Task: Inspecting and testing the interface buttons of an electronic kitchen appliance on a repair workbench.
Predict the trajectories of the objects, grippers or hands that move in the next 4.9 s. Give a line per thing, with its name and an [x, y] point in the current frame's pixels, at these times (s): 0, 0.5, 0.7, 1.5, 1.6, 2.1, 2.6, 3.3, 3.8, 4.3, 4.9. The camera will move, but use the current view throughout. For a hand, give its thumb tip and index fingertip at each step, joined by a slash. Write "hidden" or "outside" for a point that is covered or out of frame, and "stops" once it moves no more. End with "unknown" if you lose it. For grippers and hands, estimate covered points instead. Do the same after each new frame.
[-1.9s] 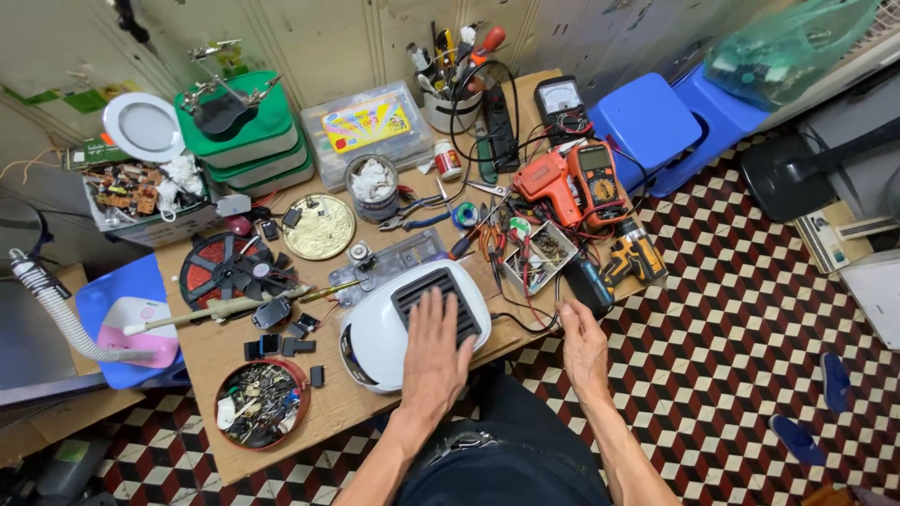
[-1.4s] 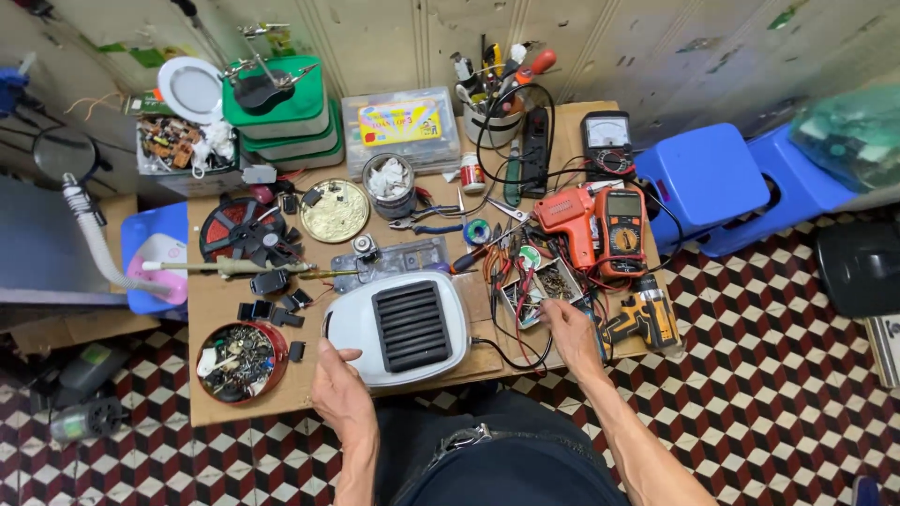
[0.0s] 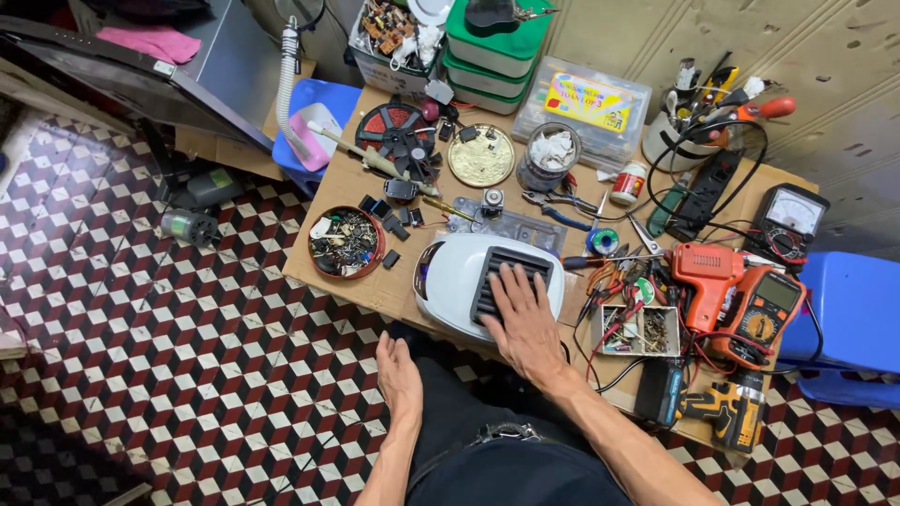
left hand: [399, 343]/[384, 332] [399, 273]/[413, 276] [405, 261]/[424, 270] [408, 247]/[424, 256] [406, 249]/[423, 258] [404, 252]/[422, 262] stops
right hand: [482, 321]/[492, 276] [583, 322]/[582, 317] [576, 338]/[569, 331] [561, 345]/[560, 335] [565, 344]/[562, 333] [566, 330]/[570, 322] [505, 245]/[541, 238] [575, 298]/[597, 292] [524, 338]/[540, 331] [511, 334]/[539, 324] [511, 336]/[540, 326]

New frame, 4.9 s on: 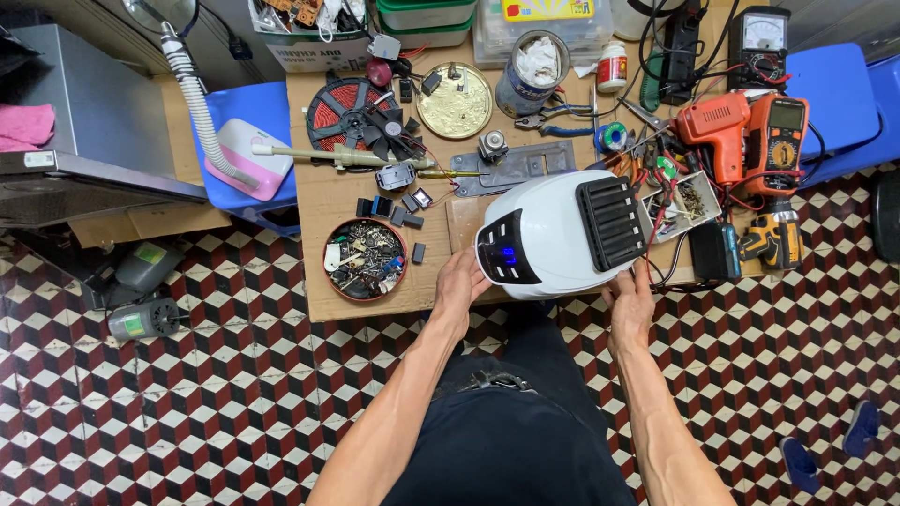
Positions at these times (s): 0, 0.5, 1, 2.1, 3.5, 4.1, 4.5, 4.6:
white appliance with black grille and control panel: [561, 236] [561, 237] [561, 237] [537, 240] [547, 233] stops
left hand: [468, 249]/[484, 247] [469, 249]/[482, 248] [469, 250]/[482, 249] [450, 238]/[469, 248] [627, 190]/[613, 156] [613, 154]/[601, 162] [601, 146]/[593, 160] [598, 144]/[591, 159]
right hand: [622, 273]/[636, 249] [623, 272]/[634, 249] [623, 273]/[635, 250] [632, 283]/[615, 269] [690, 326]/[671, 329] [682, 291]/[666, 283] [663, 223]/[671, 209] [635, 206]/[654, 189]

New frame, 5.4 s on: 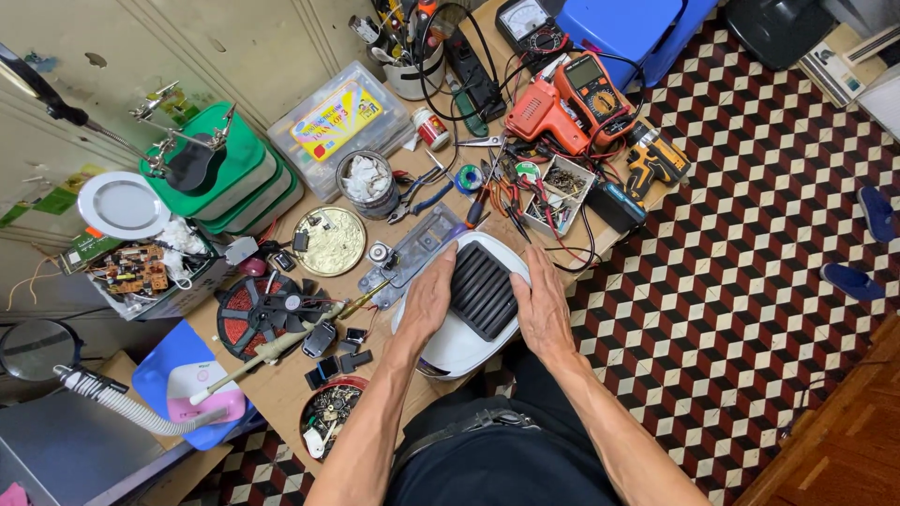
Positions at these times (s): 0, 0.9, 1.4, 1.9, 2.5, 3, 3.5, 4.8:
left hand: [447, 254]/[454, 245] [461, 234]/[454, 200] [569, 358]/[572, 312] [486, 266]/[470, 227] [465, 285]/[442, 249] [366, 350]/[362, 342] [392, 359]/[406, 353] [390, 349]/[412, 345]
right hand: [516, 275]/[534, 246] [612, 311]/[609, 304] [603, 309]/[601, 302] [584, 306]/[587, 294] [544, 299]/[557, 277] [431, 340]/[423, 300] [426, 350]/[419, 306] [530, 300]/[538, 282]

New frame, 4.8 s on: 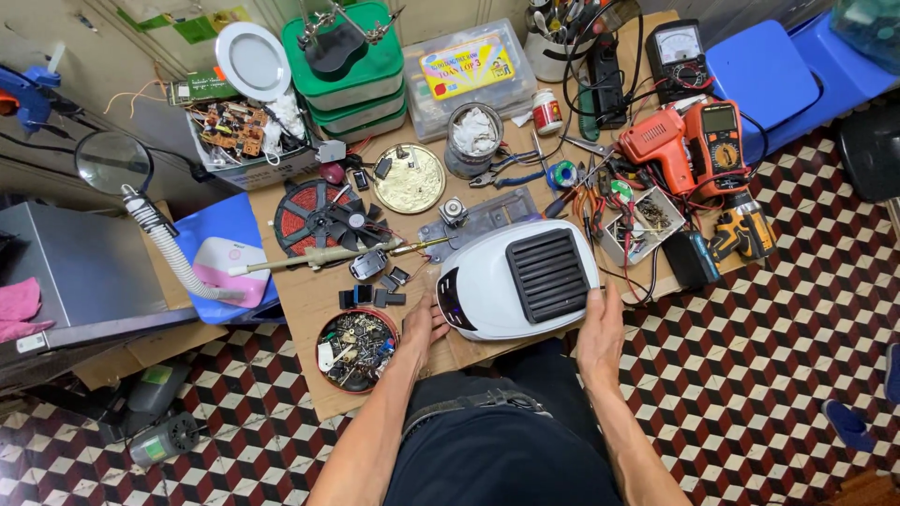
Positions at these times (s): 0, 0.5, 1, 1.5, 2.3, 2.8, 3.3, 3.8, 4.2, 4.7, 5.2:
left hand: [426, 294]/[445, 298] [427, 292]/[445, 302] [428, 292]/[446, 303] [430, 288]/[447, 299] [433, 291]/[447, 301] [431, 290]/[435, 303] [597, 282]/[572, 240] [558, 304]/[527, 283] [494, 386]/[496, 375] [504, 385]/[506, 376] [498, 405]/[497, 395]
right hand: [602, 293]/[608, 281] [494, 325]/[505, 279] [604, 282]/[621, 267] [604, 292]/[598, 283] [604, 293]/[597, 284] [601, 294]/[593, 284] [609, 282]/[600, 276] [617, 268]/[605, 259] [618, 264]/[606, 242] [555, 337]/[529, 312] [545, 253]/[532, 217]

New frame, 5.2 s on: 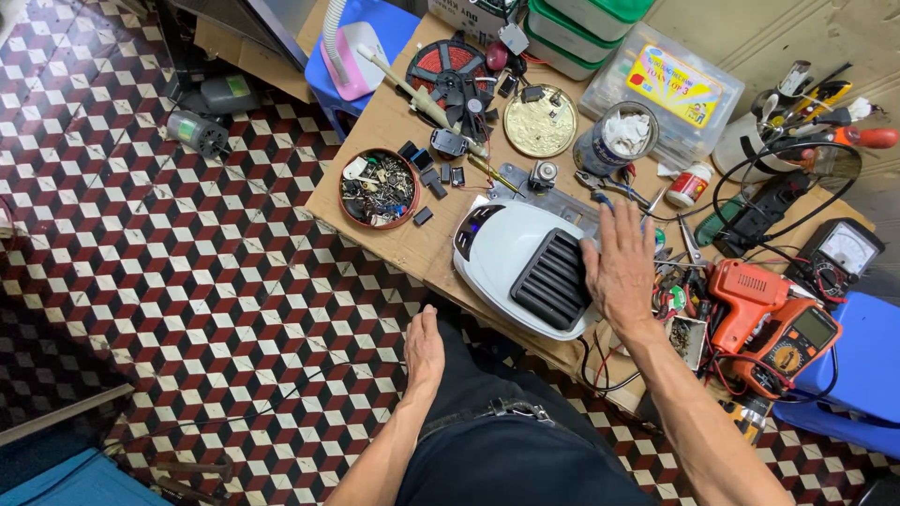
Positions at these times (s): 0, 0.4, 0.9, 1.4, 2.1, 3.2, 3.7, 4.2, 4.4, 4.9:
white appliance with black grille and control panel: [529, 268] [529, 268] [533, 265] [542, 261] [547, 256] stops
left hand: [427, 311]/[433, 312] [425, 302]/[428, 305] [454, 207]/[455, 212] [476, 190]/[483, 206] [481, 188]/[491, 206] stops
right hand: [582, 244]/[605, 207] [635, 247]/[655, 228] [612, 321]/[599, 308] [600, 328]/[596, 311] [636, 244]/[670, 250] [663, 290]/[675, 287] [541, 309]/[550, 313] [538, 306]/[548, 306] stops

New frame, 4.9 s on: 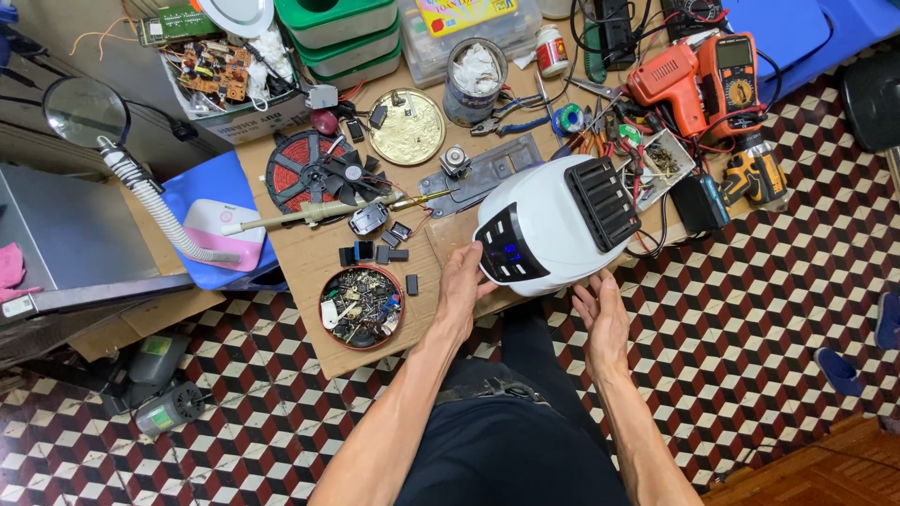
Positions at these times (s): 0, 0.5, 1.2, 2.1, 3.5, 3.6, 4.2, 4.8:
right hand: [612, 280]/[602, 267] [616, 283]/[603, 270] [604, 177]/[625, 151] [583, 302]/[567, 305] [571, 313]/[562, 313] stops

